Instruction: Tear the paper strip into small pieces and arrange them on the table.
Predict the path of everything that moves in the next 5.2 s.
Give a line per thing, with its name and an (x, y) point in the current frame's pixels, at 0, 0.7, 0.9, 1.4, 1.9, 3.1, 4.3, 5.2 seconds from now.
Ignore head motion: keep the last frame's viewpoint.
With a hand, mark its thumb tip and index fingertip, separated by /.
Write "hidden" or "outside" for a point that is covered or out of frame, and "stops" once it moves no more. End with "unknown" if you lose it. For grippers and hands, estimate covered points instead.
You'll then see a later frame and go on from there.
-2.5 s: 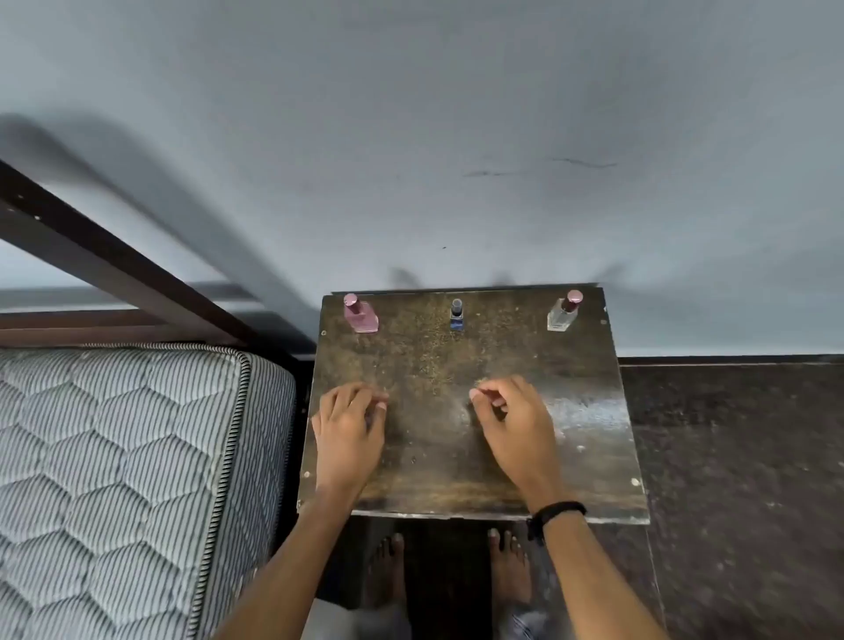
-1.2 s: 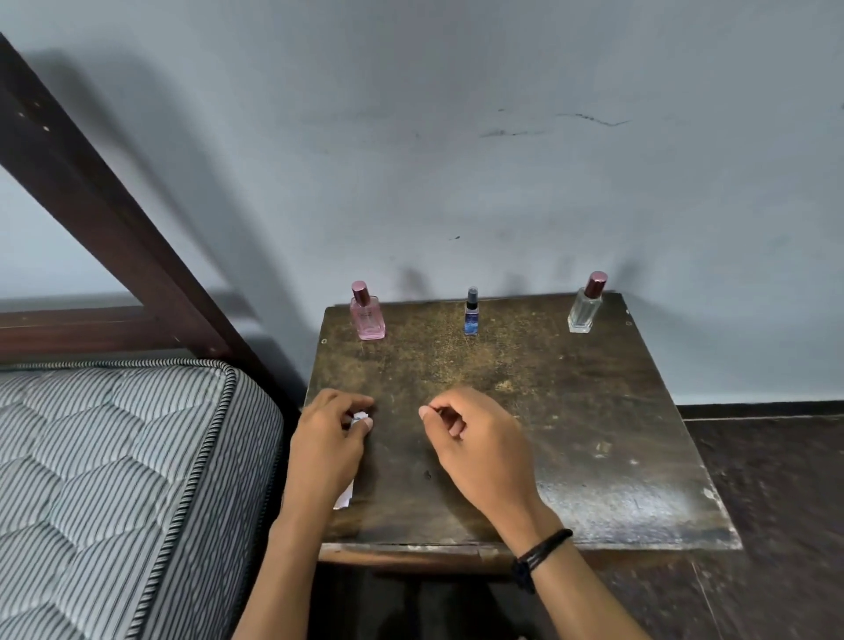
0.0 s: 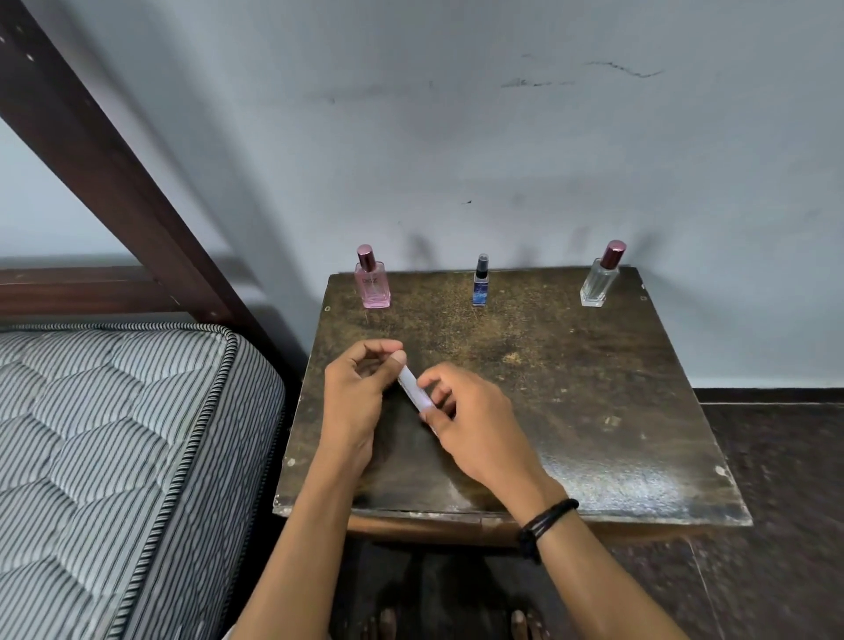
bundle of white paper strips: (414, 389) (407, 390) (402, 395) (389, 402) (387, 412) (407, 389) (404, 385) (406, 400)
single white paper strip: hidden hidden (423, 386) (441, 363) (439, 360) (457, 375) (458, 375) (465, 378)
left hand: (404, 360)/(402, 349) (422, 381)/(416, 342) (416, 379)/(424, 345) (401, 392)/(429, 350) (421, 374)/(432, 367) (421, 388)/(428, 378) (424, 381)/(427, 377) (432, 400)/(439, 389)
right hand: (423, 410)/(418, 388) (433, 391)/(434, 385) (427, 390)/(429, 398) (447, 368)/(447, 373) (438, 398)/(428, 360) (453, 375)/(450, 379) (459, 376)/(454, 379) (468, 376)/(462, 380)

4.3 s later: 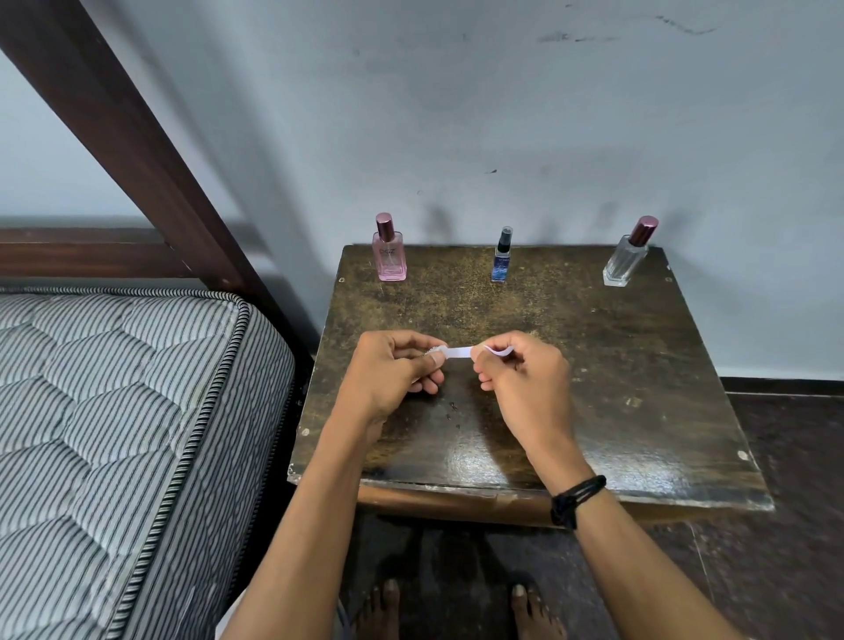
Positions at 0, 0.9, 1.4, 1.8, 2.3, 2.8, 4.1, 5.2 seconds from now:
bundle of white paper strips: (433, 354) (435, 370) (391, 389) (382, 387) (367, 410) (354, 403) stops
single white paper strip: (477, 351) (484, 354) (523, 329) (505, 338) (485, 362) (483, 367) (478, 372) (468, 365)
left hand: (442, 356)/(445, 352) (450, 376)/(457, 365) (420, 363)/(424, 352) (408, 345)/(410, 340) (395, 343)/(393, 330) (466, 371)/(480, 346) (460, 368)/(467, 340) (448, 356)/(461, 339)
right hand: (478, 353)/(473, 355) (487, 353)/(481, 356) (524, 331)/(517, 329) (505, 340)/(499, 332) (492, 367)/(482, 362) (487, 370)/(475, 365) (483, 387)/(478, 379) (476, 387)/(473, 365)

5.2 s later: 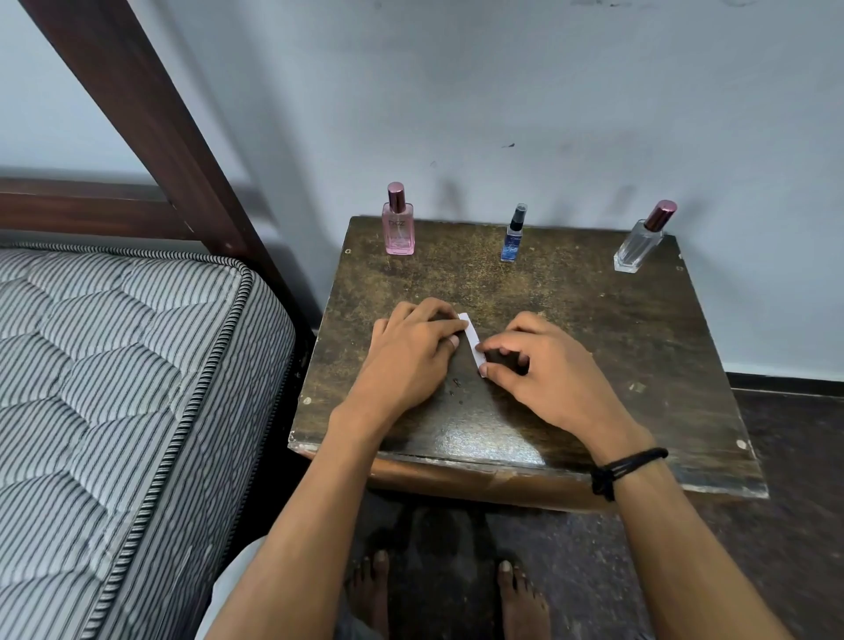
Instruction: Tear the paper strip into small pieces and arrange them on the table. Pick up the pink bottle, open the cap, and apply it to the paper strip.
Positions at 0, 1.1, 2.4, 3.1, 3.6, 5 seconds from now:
single white paper strip: (473, 343) (460, 341) (492, 346) stops
pink glass perfume bottle: (398, 228) (398, 228) (442, 221) (591, 321) (604, 323) (543, 380)
metallic pink bottle cap: (396, 195) (396, 195) (471, 184) (610, 263) (626, 266) (500, 337)
left hand: (454, 333)/(468, 317) (461, 339)/(459, 323) (464, 334)/(466, 320) (518, 332)/(505, 291) (533, 376)/(506, 302) (500, 333)/(507, 327)
right hand: (481, 365)/(479, 343) (502, 339)/(494, 332) (446, 211)/(444, 205) (585, 280)/(584, 274) (603, 280)/(599, 277) (526, 344)/(514, 373)

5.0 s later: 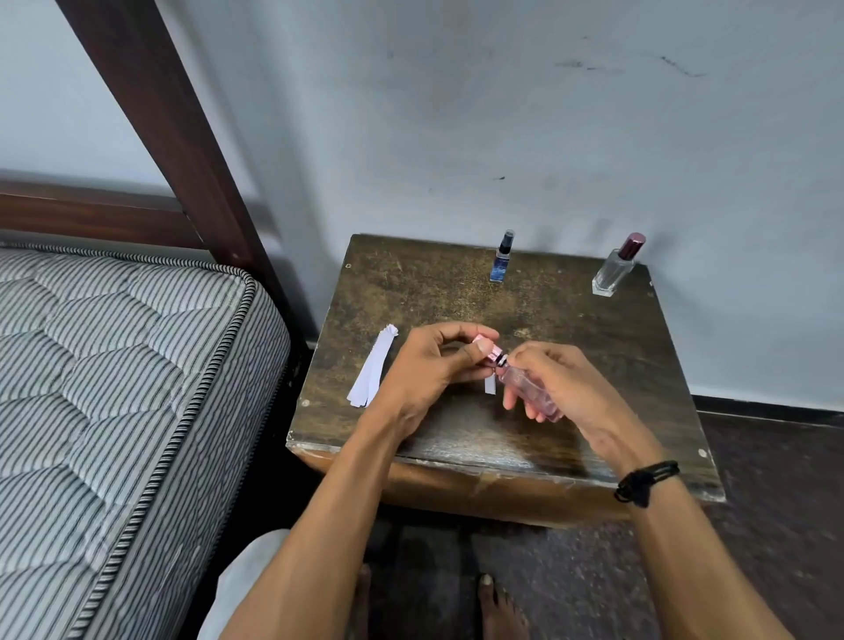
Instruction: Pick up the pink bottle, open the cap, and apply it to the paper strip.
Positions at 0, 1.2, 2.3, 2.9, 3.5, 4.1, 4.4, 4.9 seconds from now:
single white paper strip: (491, 381) (490, 363) stops
pink glass perfume bottle: (526, 388) (535, 353) (514, 371) (512, 371) (510, 372) (517, 368) stops
metallic pink bottle cap: (488, 348) hidden (448, 342) (447, 342) (446, 342) (447, 343) (447, 341) hidden
left hand: (488, 344)/(495, 339) (487, 370)/(485, 333) (490, 382)/(487, 336) (488, 381)/(488, 337) (489, 382)/(487, 336) (494, 382)/(490, 335) (493, 381)/(489, 335) (496, 388)/(486, 333)
right hand: (511, 355)/(500, 381) (521, 355)/(509, 312) (498, 376)/(491, 342) (498, 376)/(495, 345) (495, 377)/(493, 350) (502, 376)/(499, 344) stops

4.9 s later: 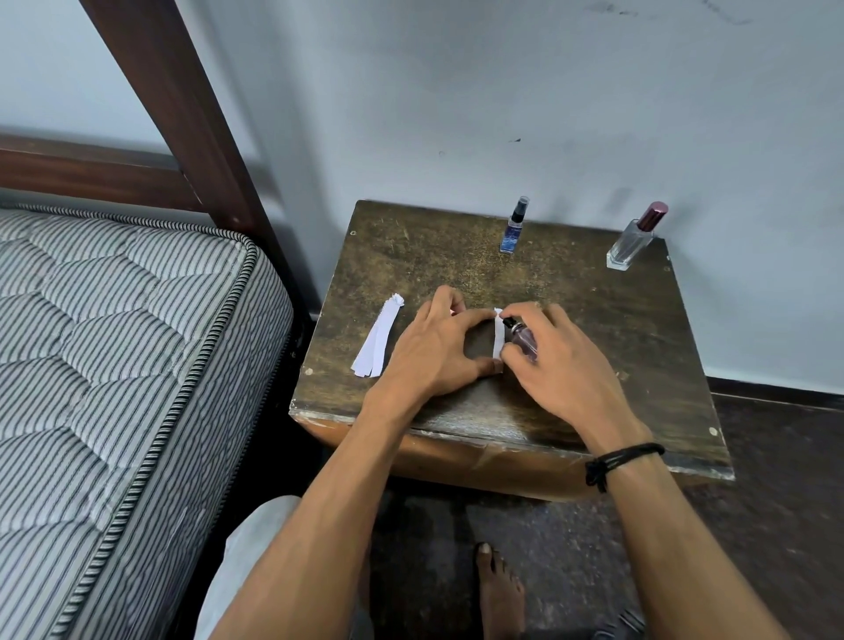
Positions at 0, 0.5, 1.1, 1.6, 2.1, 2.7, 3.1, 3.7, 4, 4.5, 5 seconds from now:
pink glass perfume bottle: (525, 339) (546, 321) (533, 324) (521, 332) (519, 337) (527, 330) (533, 327) (537, 320) (562, 315) (554, 314) (553, 315)
metallic pink bottle cap: hidden hidden (457, 298) (469, 305) (478, 313) (484, 312) (489, 311) (495, 302) (548, 270) (580, 275) (575, 281)
left hand: (504, 361)/(495, 305) (455, 311)/(482, 284) (477, 307)/(476, 287) (488, 311)/(494, 291) (493, 320)/(499, 303) (489, 312)/(488, 283) (495, 313)/(492, 288) (497, 296)/(494, 269) (473, 314)/(475, 287) (510, 362)/(500, 307) (509, 369)/(499, 310)
right hand: (510, 344)/(503, 313) (532, 313)/(522, 292) (514, 321)/(517, 307) (501, 332)/(506, 316) (494, 342)/(507, 317) (490, 337)/(510, 315) (495, 335)/(512, 311) (501, 336)/(517, 305) (545, 309)/(564, 272) (546, 306)/(568, 276) (540, 312)/(562, 279)

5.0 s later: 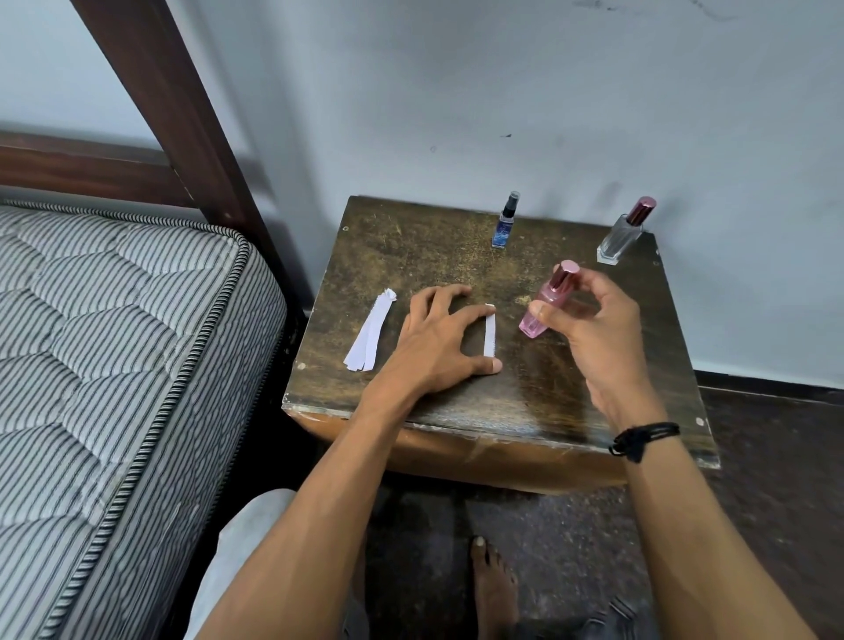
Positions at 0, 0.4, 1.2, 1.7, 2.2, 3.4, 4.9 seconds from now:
single white paper strip: (489, 335) (487, 331) (466, 287) (458, 283) (422, 256) (404, 249) (402, 251)
pink glass perfume bottle: (543, 309) (540, 312) (542, 310) (542, 309) (541, 308) (441, 215) (424, 215)
metallic pink bottle cap: (564, 274) (560, 284) (558, 285) (558, 285) (558, 285) (452, 184) (428, 184)
left hand: (500, 362)/(491, 304) (494, 347)/(489, 302) (464, 306)/(462, 248) (457, 302)/(459, 261) (424, 275)/(423, 238) (418, 272)/(412, 229) (414, 270)/(391, 214)
right hand: (530, 306)/(552, 273) (519, 324)/(535, 291) (519, 325)/(533, 296) (519, 325)/(535, 294) (519, 327)/(531, 303) (416, 215)/(442, 207) (418, 231)/(429, 217)

